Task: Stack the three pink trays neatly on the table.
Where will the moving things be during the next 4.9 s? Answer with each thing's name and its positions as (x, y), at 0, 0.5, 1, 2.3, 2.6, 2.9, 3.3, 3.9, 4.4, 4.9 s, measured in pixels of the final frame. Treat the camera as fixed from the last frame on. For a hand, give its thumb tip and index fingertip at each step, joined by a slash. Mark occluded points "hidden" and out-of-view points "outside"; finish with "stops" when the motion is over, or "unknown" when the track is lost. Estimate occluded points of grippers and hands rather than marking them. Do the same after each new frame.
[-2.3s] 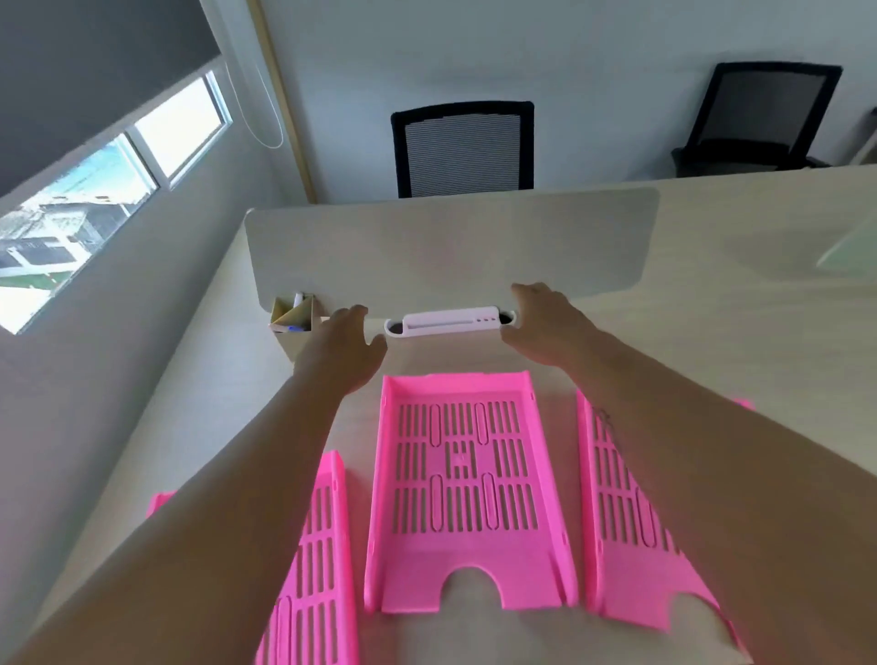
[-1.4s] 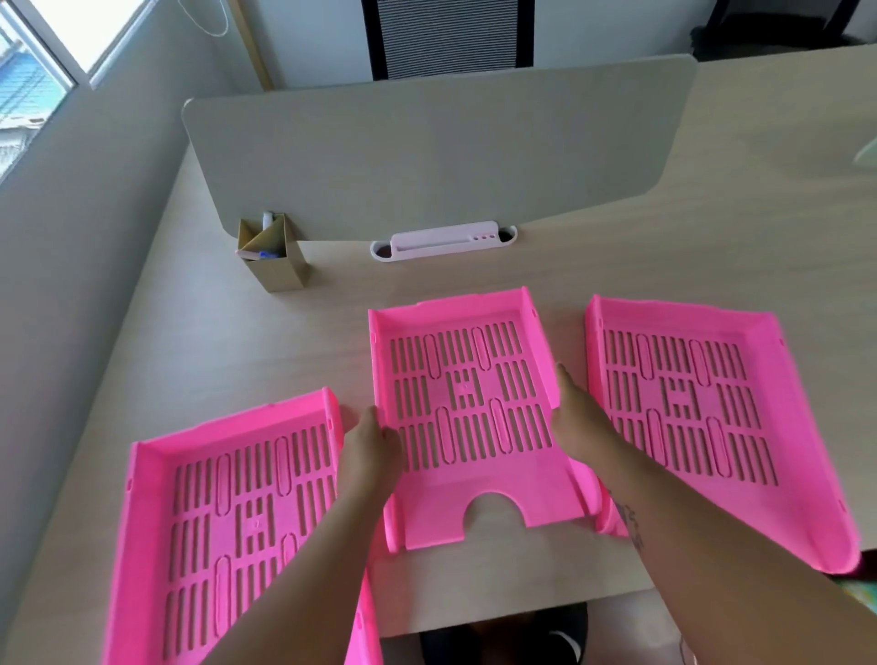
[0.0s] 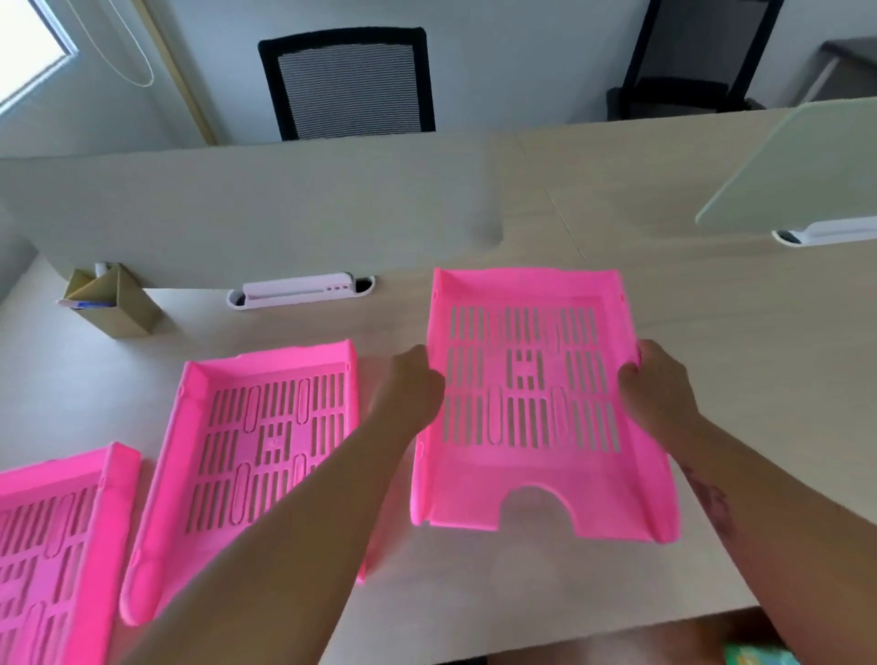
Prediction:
pink slotted paper tray: (528, 394) (242, 436) (230, 449) (253, 445) stops
pink slotted paper tray: (27, 583) (27, 583) (27, 583) (27, 583) (27, 583) (27, 583) outside outside (195, 414) (214, 413)
left hand: (427, 369)/(429, 365) (111, 442)/(136, 436) (128, 448)/(148, 448) outside outside outside outside outside (41, 432)/(66, 442) (56, 452)/(64, 469)
right hand: (637, 367)/(633, 370) (354, 372)/(356, 364) (344, 403)/(359, 384) (45, 448)/(64, 413) outside (11, 542)/(53, 500) (96, 617)/(118, 579) (8, 436)/(51, 395) (290, 431)/(286, 421) (318, 394)/(317, 383)

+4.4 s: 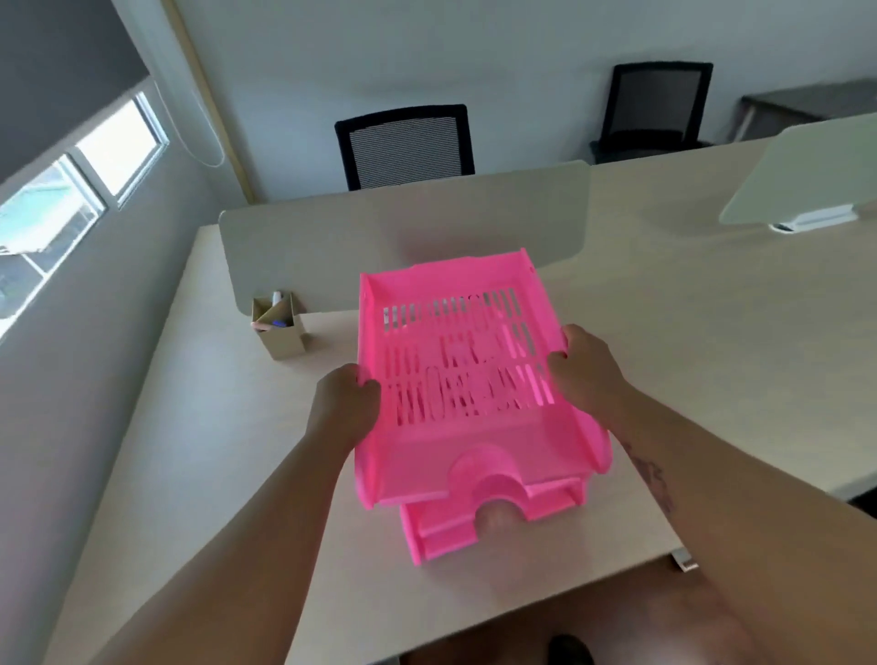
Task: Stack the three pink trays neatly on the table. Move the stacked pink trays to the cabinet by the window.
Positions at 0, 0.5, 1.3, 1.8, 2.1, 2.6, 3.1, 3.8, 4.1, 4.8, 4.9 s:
pink slotted paper tray: (480, 459) (480, 459) (480, 459) (480, 459) (480, 459) (478, 437) (478, 437) (477, 425) (456, 380) (348, 609) outside
pink slotted paper tray: (473, 425) (473, 425) (473, 425) (473, 425) (473, 425) (471, 406) (471, 407) (469, 392) (446, 344) (299, 596) outside
pink slotted paper tray: (459, 367) (470, 367) (464, 378) (466, 376) (465, 372) (465, 371) (463, 368) (460, 349) (439, 300) (267, 576) outside
left hand: (362, 386)/(373, 396) (376, 400)/(394, 408) (377, 392)/(385, 411) (388, 392)/(406, 402) (393, 389)/(410, 403) (423, 454)/(413, 437) (422, 459)/(408, 455) (419, 440)/(424, 446) (405, 398)/(415, 406) outside outside
right hand: (561, 355)/(550, 352) (547, 341)/(534, 339) (540, 350)/(537, 337) (542, 350)/(540, 338) (537, 349)/(534, 342) (563, 406)/(554, 398) (552, 407)/(546, 411) (551, 390)/(540, 401) (537, 338)/(519, 348) (417, 458)/(405, 484) (395, 550)/(380, 577)

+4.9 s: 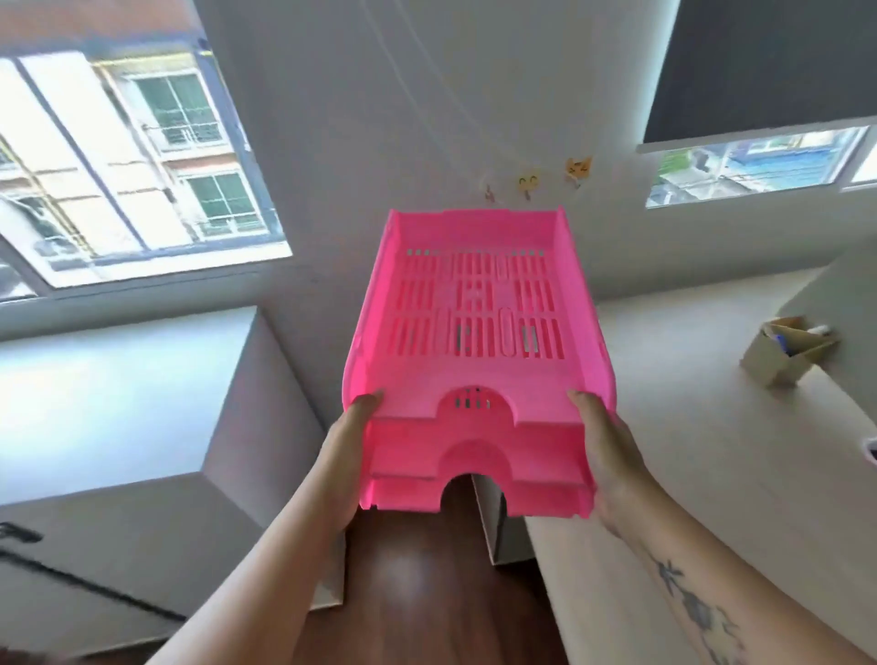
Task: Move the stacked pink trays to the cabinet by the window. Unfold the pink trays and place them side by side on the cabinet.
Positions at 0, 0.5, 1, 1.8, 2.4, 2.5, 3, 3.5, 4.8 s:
pink slotted paper tray: (476, 404) (140, 395) outside (13, 433) (13, 433) (13, 433) (13, 433) (13, 433) outside
pink slotted paper tray: (474, 363) (121, 352) outside outside outside outside outside outside outside
pink slotted paper tray: (474, 315) (66, 306) outside outside outside outside outside outside outside
left hand: (383, 397)/(397, 404) outside/(4, 410) outside outside outside outside outside outside outside
right hand: (573, 387)/(556, 395) (192, 340)/(193, 355) outside outside/(3, 279) outside outside outside outside (25, 395)/(36, 391)

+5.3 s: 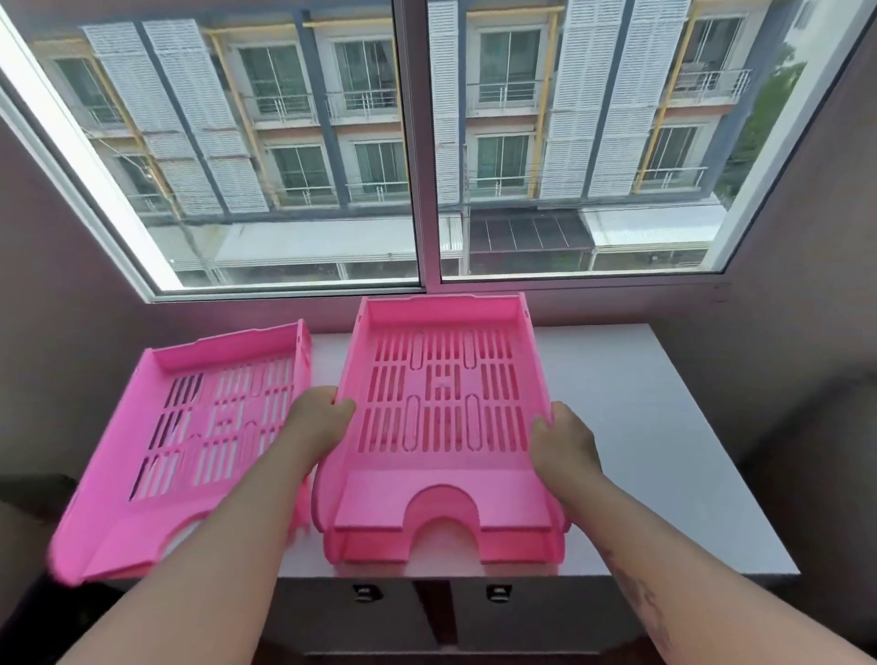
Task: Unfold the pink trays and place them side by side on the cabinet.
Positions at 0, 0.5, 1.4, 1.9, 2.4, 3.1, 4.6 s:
pink slotted paper tray: (443, 455) (443, 455) (464, 432) (447, 392) (441, 392) (433, 397) (433, 397)
pink slotted paper tray: (443, 406) (583, 393) (645, 423) (604, 387) (600, 385) (594, 394) (594, 394)
pink slotted paper tray: (212, 441) (212, 441) (212, 441) (212, 441) (212, 441) (216, 438) (268, 405)
left hand: (347, 399)/(346, 420) (486, 385)/(478, 399) (521, 432)/(503, 410) (506, 397)/(488, 369) (502, 393)/(485, 365) (338, 405)/(291, 385) (343, 445)/(321, 402)
right hand: (547, 419)/(532, 418) (714, 414)/(692, 419) (670, 434)/(658, 396) (585, 402)/(582, 373) (574, 385)/(577, 359) (504, 417)/(524, 368) (504, 446)/(532, 395)

